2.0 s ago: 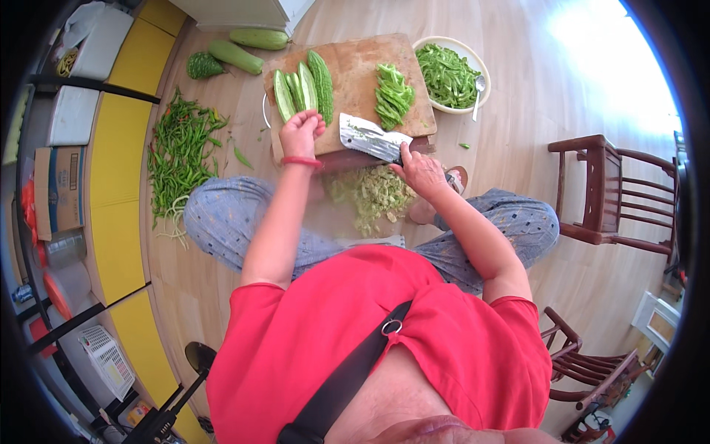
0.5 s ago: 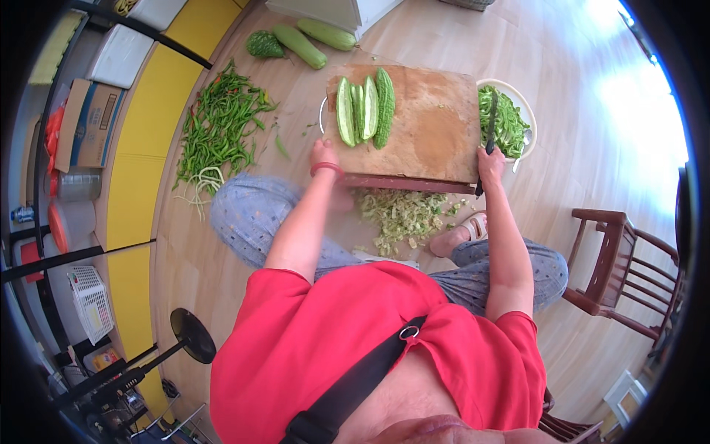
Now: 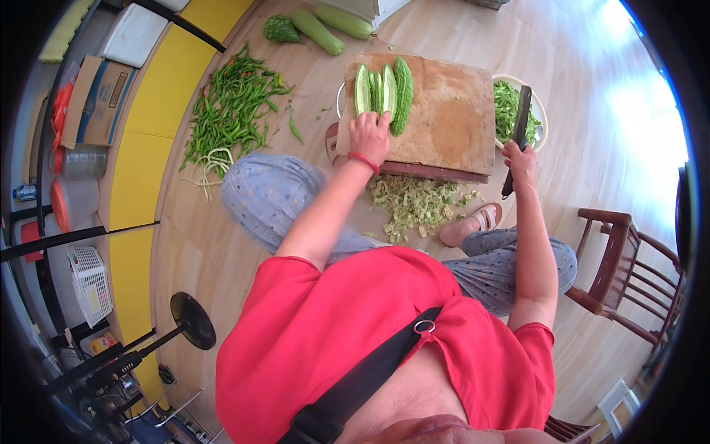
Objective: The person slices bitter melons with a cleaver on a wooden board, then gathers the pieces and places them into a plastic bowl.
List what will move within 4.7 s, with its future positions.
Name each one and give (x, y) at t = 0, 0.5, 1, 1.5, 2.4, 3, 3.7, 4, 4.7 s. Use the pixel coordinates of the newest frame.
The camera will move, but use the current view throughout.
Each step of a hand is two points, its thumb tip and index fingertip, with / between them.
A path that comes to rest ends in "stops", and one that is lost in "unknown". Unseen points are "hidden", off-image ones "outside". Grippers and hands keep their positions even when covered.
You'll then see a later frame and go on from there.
cleaver with black handle: (519, 131) (534, 141) (526, 137) (515, 139) (480, 148) (464, 148) (453, 132) (453, 127) (454, 135)
bitter melon half: (375, 92) (375, 87) (375, 89) (430, 133) (445, 125) (446, 135) (445, 139) stops
left hand: (385, 134)/(387, 115) (370, 112)/(373, 103) (359, 69)/(358, 63) (427, 102)/(422, 101) (439, 137)/(432, 122) (445, 147)/(451, 126) stops
right hand: (510, 142)/(509, 147) (527, 159)/(522, 160) (516, 159)/(512, 161) (507, 167)/(505, 173) (477, 180)/(480, 185) (472, 170)/(467, 188) (464, 159)/(469, 169) (462, 152)/(468, 165) (465, 161)/(469, 173)

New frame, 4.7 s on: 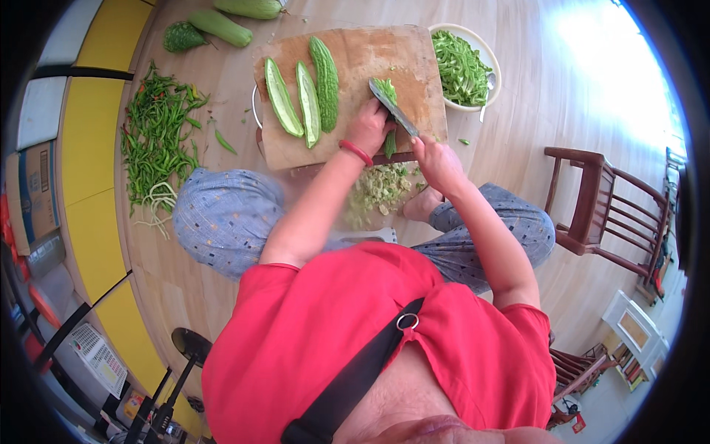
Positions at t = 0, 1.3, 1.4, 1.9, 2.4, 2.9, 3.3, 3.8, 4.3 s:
cleaver with black handle: (396, 111) (387, 105) (388, 103) (390, 112) (393, 123) (388, 111) (394, 124) (395, 125) (405, 106)
left hand: (392, 125)/(392, 104) (393, 125)/(392, 111) (393, 125)/(392, 111) (391, 123)/(391, 112) (390, 124)/(391, 112) (389, 136)/(389, 124) (386, 134)/(391, 128) (383, 133)/(389, 128) (386, 119)/(395, 113)

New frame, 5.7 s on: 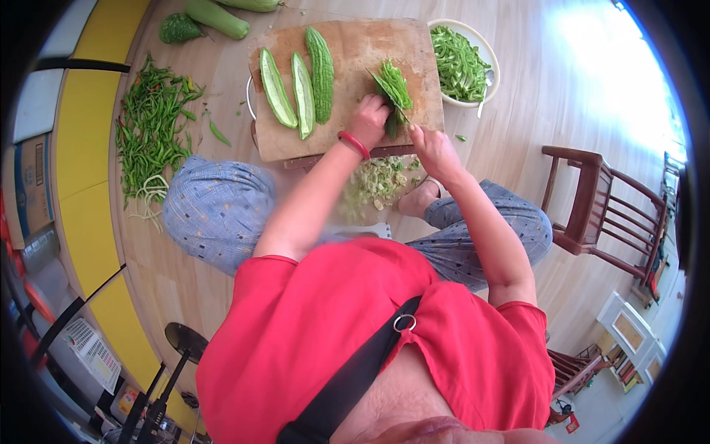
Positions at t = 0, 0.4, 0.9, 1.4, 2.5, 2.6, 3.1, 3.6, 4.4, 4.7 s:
cleaver with black handle: (394, 102) (396, 104) (395, 109) (398, 118) (394, 111) (392, 106) (390, 107) (395, 114) (393, 112) (389, 110)
left hand: (383, 115)/(389, 111) (383, 114)/(390, 109) (388, 124)/(392, 115) (393, 133)/(394, 125) (386, 125)/(390, 119) (387, 125)/(390, 121) (384, 126)/(387, 125) stops
right hand: (412, 132)/(416, 140) (414, 134)/(420, 144) (411, 138)/(418, 149) (415, 142)/(419, 152) (413, 134)/(418, 147) (412, 133)/(416, 143) (416, 144)/(415, 139) (423, 150)/(420, 141) (419, 140)/(421, 153) (413, 137)/(414, 146)

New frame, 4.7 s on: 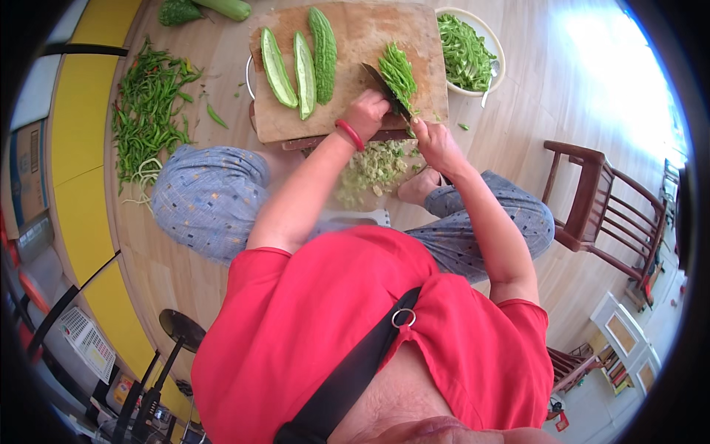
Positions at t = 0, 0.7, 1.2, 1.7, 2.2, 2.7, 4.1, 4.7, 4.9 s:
cleaver with black handle: (390, 93) (396, 97) (393, 101) (402, 107) (398, 106) (396, 106) (431, 117) (386, 114) (402, 79)
bunch of bitter melon slices: (397, 72) (397, 72) (397, 72) (397, 72) (397, 72) (397, 72) (397, 72) (397, 72) (411, 62)
left hand: (382, 109)/(386, 108) (383, 109)/(385, 108) (382, 110)/(385, 110) (384, 108)/(385, 108) (383, 108)/(384, 108) (384, 108)/(383, 108) (393, 81)/(397, 77) (375, 52)/(370, 46) (347, 63)/(344, 57)
right hand: (414, 121)/(415, 131) (421, 125)/(422, 143) (417, 125)/(419, 144) (427, 130)/(429, 158) (424, 130)/(426, 156) (424, 128)/(427, 154) (447, 159)/(457, 142) (396, 149)/(414, 128) (406, 113)/(426, 103)

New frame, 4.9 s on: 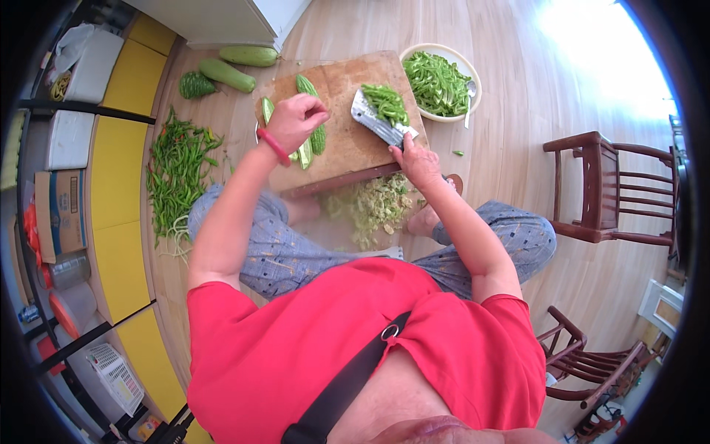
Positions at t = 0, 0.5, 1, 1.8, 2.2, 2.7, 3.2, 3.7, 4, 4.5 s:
cleaver with black handle: (384, 121) (446, 94) (384, 128) (446, 110) (437, 117) (444, 114) (429, 123) (419, 118) (416, 117) (421, 119)
bitter melon half: (303, 144) (303, 144) (303, 144) (303, 144) (292, 137) (338, 156) (370, 120) stops
bitter melon half: (272, 120) (272, 120) (272, 120) (272, 120) (272, 120) (272, 120) (272, 120) (277, 131) (279, 121) (316, 135)
bunch of bitter melon slices: (386, 104) (425, 82) hidden hidden hidden hidden hidden hidden hidden hidden
left hand: (324, 116)/(321, 112) (309, 142)/(305, 140) (324, 143)/(319, 135) (296, 134)/(291, 131) (294, 149)/(285, 134) (323, 133)/(332, 136) (319, 113)/(317, 101) (268, 143)/(279, 130) (272, 138)/(278, 125) (315, 121)/(324, 110)
right hand: (393, 151)/(410, 137) (453, 94)/(456, 114) (401, 156)/(412, 143) (462, 115)/(460, 137) (451, 128)/(447, 150) (456, 127)/(451, 147) (444, 138)/(441, 161) (432, 130)/(429, 153) (428, 131)/(425, 153) (435, 135)/(430, 155)

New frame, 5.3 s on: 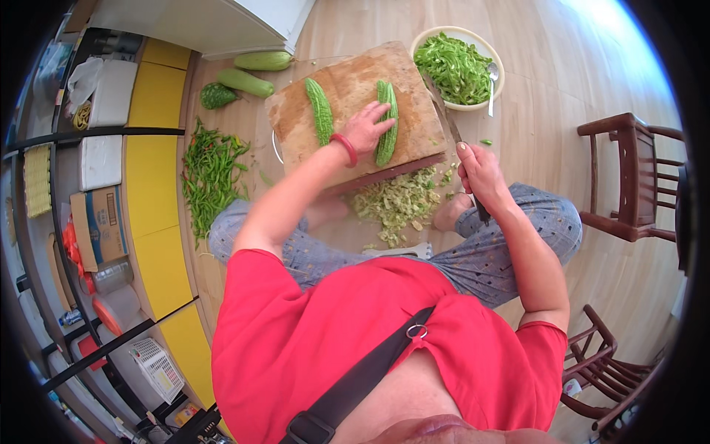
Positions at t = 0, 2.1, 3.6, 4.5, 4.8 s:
cleaver with black handle: (446, 120) (397, 99) (398, 109) (399, 109) (396, 102)
bitter melon half: (385, 124) (396, 125) stops
left hand: (383, 133)/(393, 120) (405, 136)/(395, 104) (406, 137)/(395, 110) stops
right hand: (459, 145)/(457, 163) (417, 124)/(428, 128) (417, 130)/(432, 139) (421, 131)/(434, 138) (416, 128)/(429, 134)

